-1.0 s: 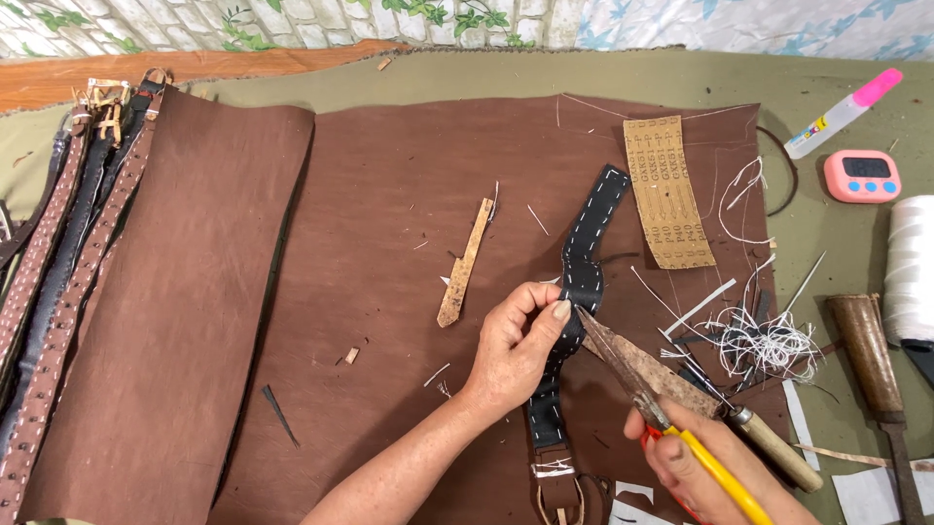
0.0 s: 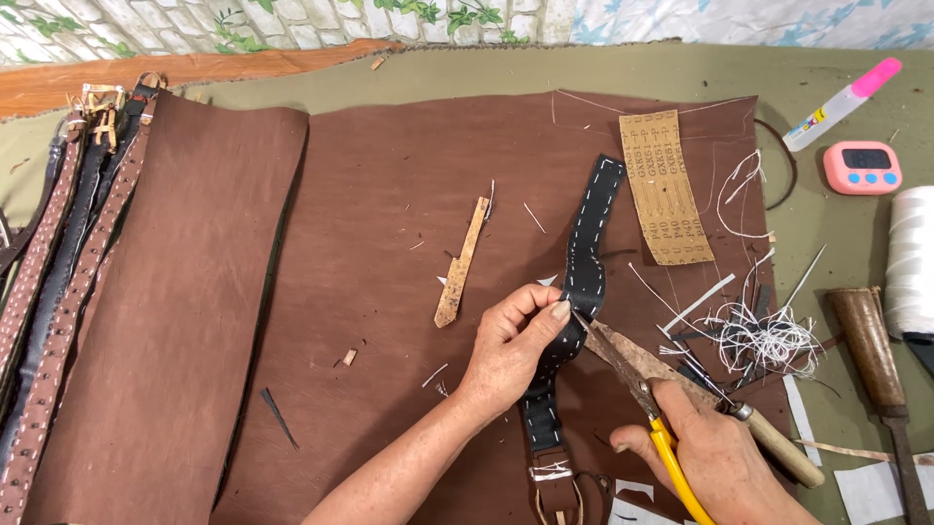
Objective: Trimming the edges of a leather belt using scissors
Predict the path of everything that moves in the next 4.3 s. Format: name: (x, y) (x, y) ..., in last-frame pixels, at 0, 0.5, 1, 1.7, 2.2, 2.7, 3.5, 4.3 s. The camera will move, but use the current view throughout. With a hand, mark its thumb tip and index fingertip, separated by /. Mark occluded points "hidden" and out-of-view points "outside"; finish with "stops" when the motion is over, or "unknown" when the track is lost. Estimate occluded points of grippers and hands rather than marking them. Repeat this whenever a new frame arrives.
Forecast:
left hand: (565, 305)/(570, 314) (563, 305)/(572, 309) (559, 303)/(565, 308) (560, 306)/(572, 301) (566, 327)/(579, 324) (558, 303)/(570, 294) (563, 310)/(569, 295) (562, 307)/(569, 311)
right hand: (617, 439)/(642, 388) (625, 423)/(659, 410) (619, 435)/(632, 407) (627, 421)/(639, 415) (709, 417)/(666, 471) (697, 428)/(620, 443) (667, 420)/(619, 450) (655, 423)/(635, 448)

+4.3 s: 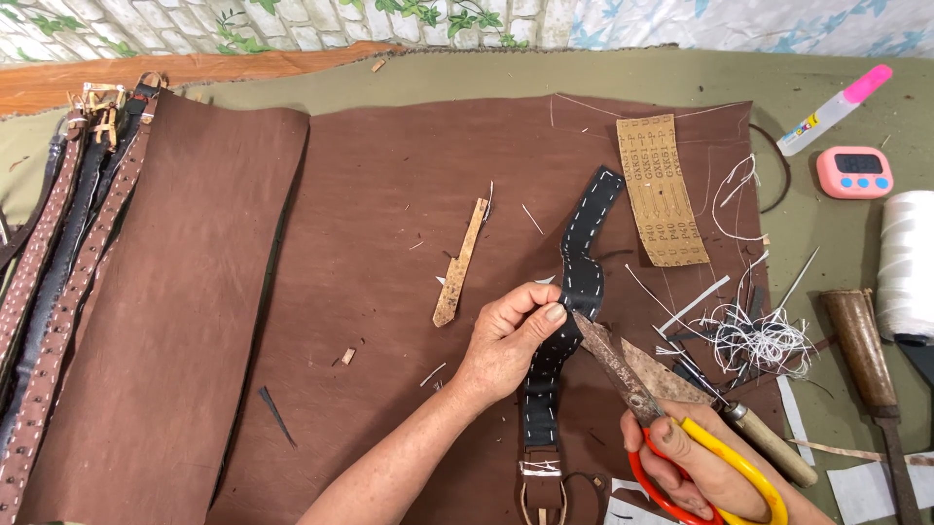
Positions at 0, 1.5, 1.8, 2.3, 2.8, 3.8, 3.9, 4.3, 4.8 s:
scissors with red and yellow handles: (647, 407) (646, 407) (644, 408) (679, 395) (647, 403) (648, 407) (648, 407) (649, 410) (638, 416)
right hand: (652, 424)/(632, 449) (688, 412)/(627, 448) (670, 415)/(626, 452) (752, 404)/(660, 443) (702, 410)/(626, 443) (673, 418)/(633, 450) (668, 418)/(632, 451) (663, 421)/(642, 454) (633, 441)/(626, 459)

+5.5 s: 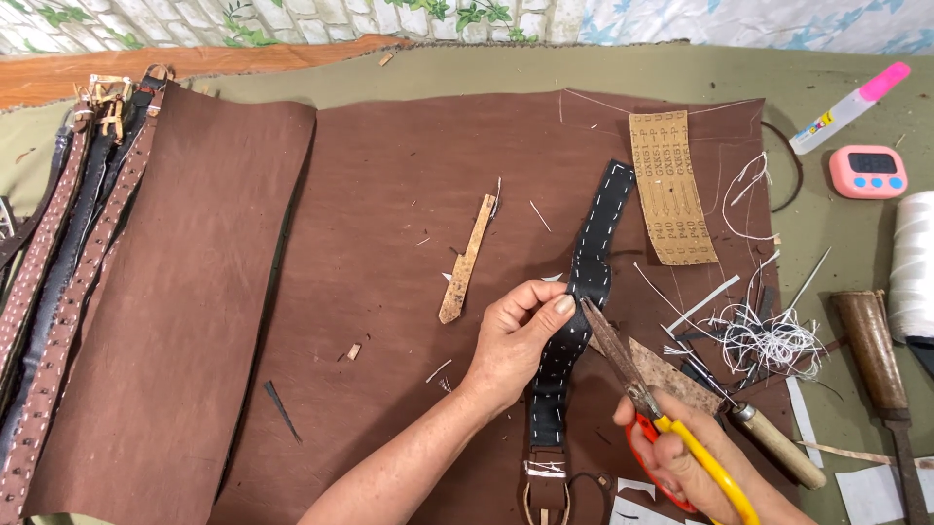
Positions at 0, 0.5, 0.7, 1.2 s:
right hand: (650, 437)/(619, 416) (644, 448)/(617, 421) (672, 412)/(616, 441) (684, 413)/(616, 440)

